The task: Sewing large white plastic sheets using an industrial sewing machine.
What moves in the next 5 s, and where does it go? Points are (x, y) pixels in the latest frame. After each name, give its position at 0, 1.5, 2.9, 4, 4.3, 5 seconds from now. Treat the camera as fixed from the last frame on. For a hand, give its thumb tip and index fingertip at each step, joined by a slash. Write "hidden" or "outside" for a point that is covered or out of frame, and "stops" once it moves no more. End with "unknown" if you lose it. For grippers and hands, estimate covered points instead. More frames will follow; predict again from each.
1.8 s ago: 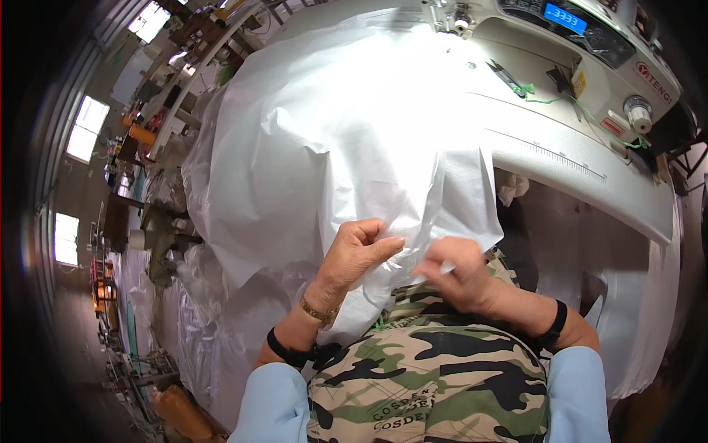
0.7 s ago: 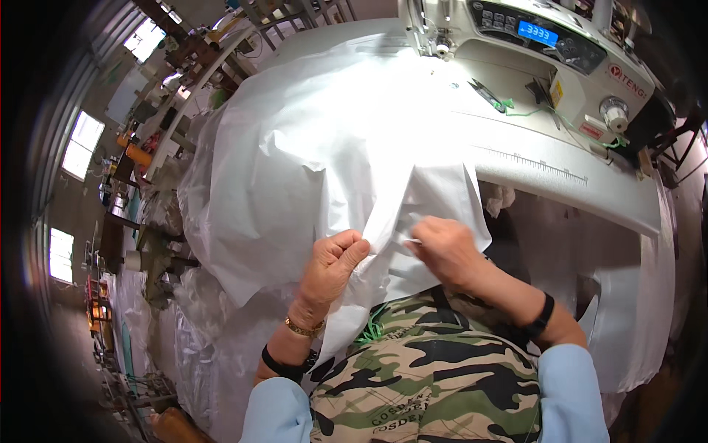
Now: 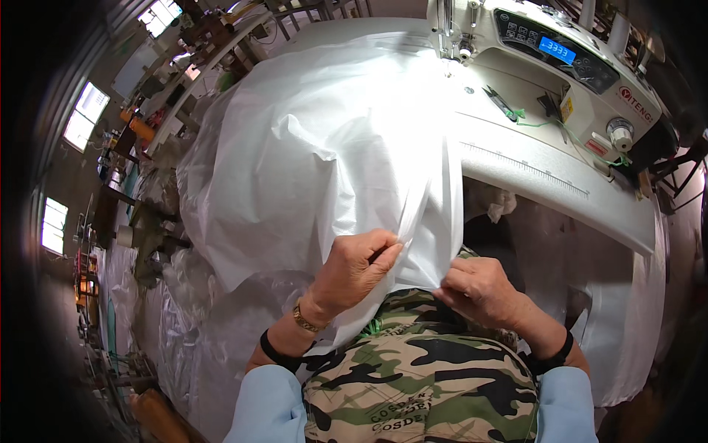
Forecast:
large white plastic sheet with clear liner: (330, 172) (315, 148) (299, 163) (312, 158) (316, 150) (319, 133)
left hand: (398, 248)/(396, 248) (364, 252)/(366, 250) (364, 232)/(365, 223) (406, 241)/(395, 244) (414, 223)/(405, 222) (436, 124)/(430, 127)
right hand: (440, 292)/(455, 286) (313, 241)/(305, 226) (405, 185)/(413, 171) (436, 120)/(450, 105) (436, 118)/(451, 102) (444, 115)/(448, 96)

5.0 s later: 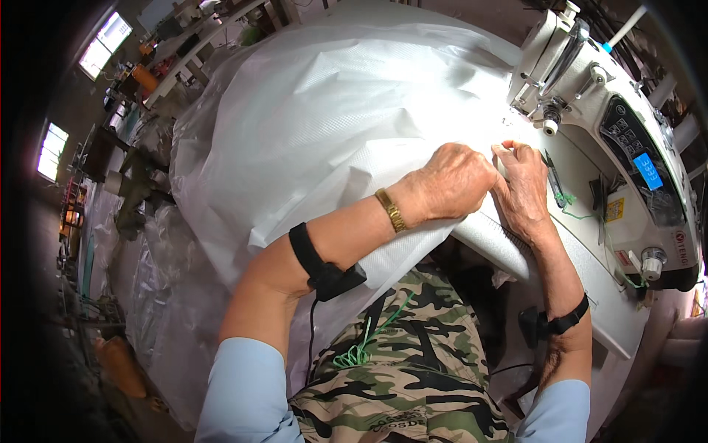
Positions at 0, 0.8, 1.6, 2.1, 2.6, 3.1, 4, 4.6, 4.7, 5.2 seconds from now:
large white plastic sheet with clear liner: (332, 150) (317, 172) (346, 202) (350, 202) (354, 211) (341, 203) (342, 219) (347, 201) (348, 198) (350, 206)
left hand: (476, 182)/(468, 183) (399, 174)/(404, 144) (389, 165)/(400, 147) (391, 172)/(398, 151) (352, 266)/(356, 257) (389, 321)/(379, 320) (433, 241)/(422, 246) (428, 274)/(431, 271) (428, 271)/(431, 269) (425, 262)/(421, 265)
right hand: (487, 171)/(498, 146) (498, 167)/(501, 156) (483, 340)/(484, 327) (380, 258)/(378, 254) (380, 261)/(376, 260) (368, 340)/(358, 340) (387, 366)/(387, 371) (364, 350)/(381, 347) (362, 348)/(379, 346) (450, 323)/(465, 317)

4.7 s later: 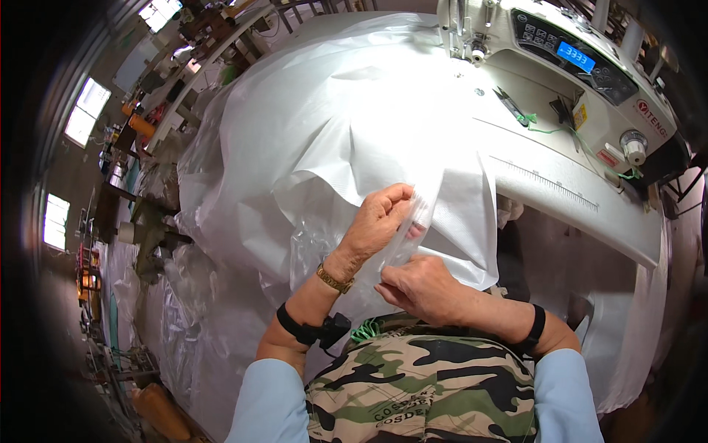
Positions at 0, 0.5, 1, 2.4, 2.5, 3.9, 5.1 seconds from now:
large white plastic sheet with clear liner: (337, 155) (340, 160) (328, 157) (314, 152) (312, 154) (308, 168) (337, 119)
left hand: (419, 203)/(424, 205) (414, 195)/(413, 200) (441, 206)/(432, 211) (393, 214)/(392, 214) (393, 212)/(395, 214) (393, 217)/(397, 189) (414, 196)/(420, 185)
right hand: (377, 289)/(394, 286) (454, 247)/(464, 234) (443, 259)/(455, 260) (413, 241)/(410, 234) (412, 228)/(408, 220) (417, 192)/(415, 183) (436, 126)/(456, 110)

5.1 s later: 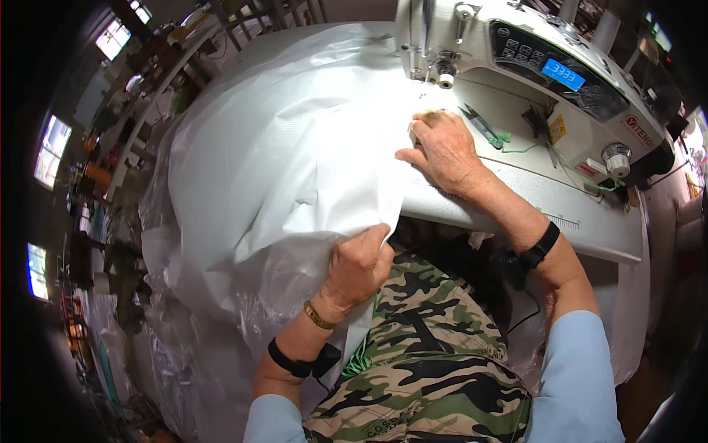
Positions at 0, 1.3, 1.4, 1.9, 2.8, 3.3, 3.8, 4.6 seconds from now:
large white plastic sheet with clear liner: (288, 166) (297, 148) (300, 145) (298, 140) (301, 196) (296, 162) (274, 214) (273, 205)
left hand: (383, 244)/(388, 231) (399, 154)/(402, 145) (400, 148)/(404, 135) (399, 130)/(388, 103) (222, 76)/(227, 62) (255, 132)/(245, 131) (213, 265)/(210, 268) (306, 237)/(296, 214)
right hand: (399, 157)/(419, 135) (421, 143)/(413, 135) (421, 142)/(412, 135) (420, 133)/(414, 127) (429, 138)/(426, 119) (418, 129)/(418, 123) (435, 114)/(431, 111) (367, 283)/(367, 276)

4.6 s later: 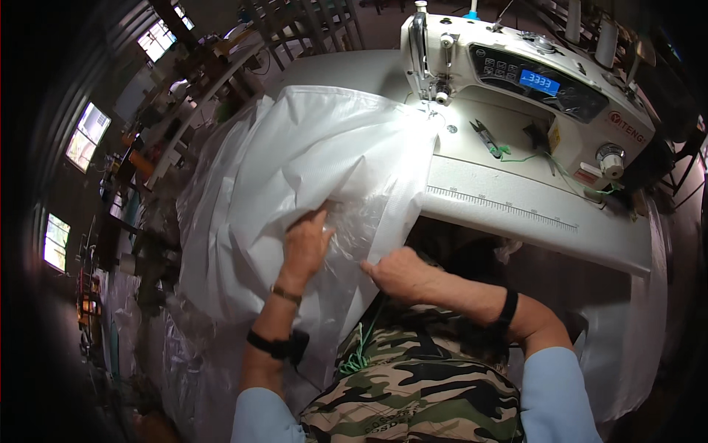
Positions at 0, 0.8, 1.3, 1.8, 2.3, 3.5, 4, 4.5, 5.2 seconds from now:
large white plastic sheet with clear liner: (304, 199) (315, 212) (322, 220) (322, 216) (296, 205) (305, 205) (293, 203) (296, 208) (290, 211)
left hand: (330, 231)/(324, 210) (380, 278)/(381, 269) (280, 268)/(280, 266) (297, 287)/(294, 286) (278, 288)/(274, 288) (256, 180)/(256, 152) (250, 138)/(263, 126) (400, 257)/(390, 233) (246, 258)/(244, 253)
right hand: (379, 276)/(380, 270) (418, 325)/(429, 320) (442, 333)/(431, 328) (437, 345)/(432, 337) (438, 317)/(438, 310) (421, 148)/(416, 142) (376, 159)/(366, 157) (350, 319)/(345, 316) (360, 260)/(356, 239)

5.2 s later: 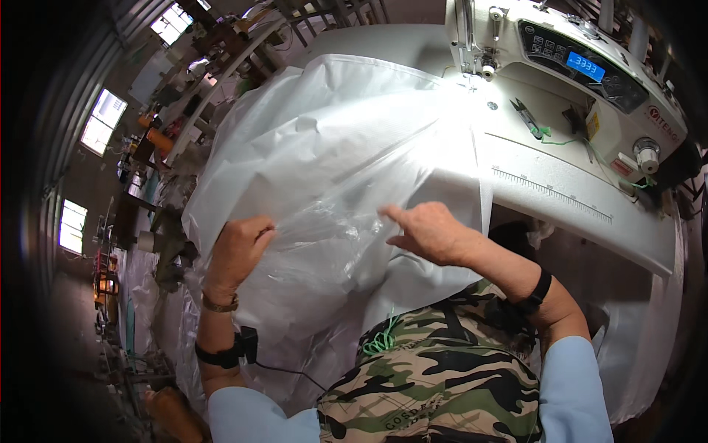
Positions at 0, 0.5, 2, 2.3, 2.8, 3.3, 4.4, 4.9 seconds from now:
large white plastic sheet with clear liner: (321, 183) (317, 202) (332, 193) (331, 189) (317, 192) (315, 185) (355, 177) (357, 191)
left hand: (272, 232)/(270, 227) (167, 234)/(168, 236) (340, 287)/(344, 282) (313, 261)/(292, 235) (148, 214)/(136, 196) (150, 236)/(150, 239) (390, 87)/(376, 107) (435, 113)/(419, 132)
right hand: (393, 237)/(390, 214) (429, 301)/(442, 297) (412, 256)/(410, 239) (405, 176)/(409, 164) (369, 142)/(367, 145) (337, 144)/(323, 150) (460, 106)/(472, 98) (476, 103)/(480, 102)

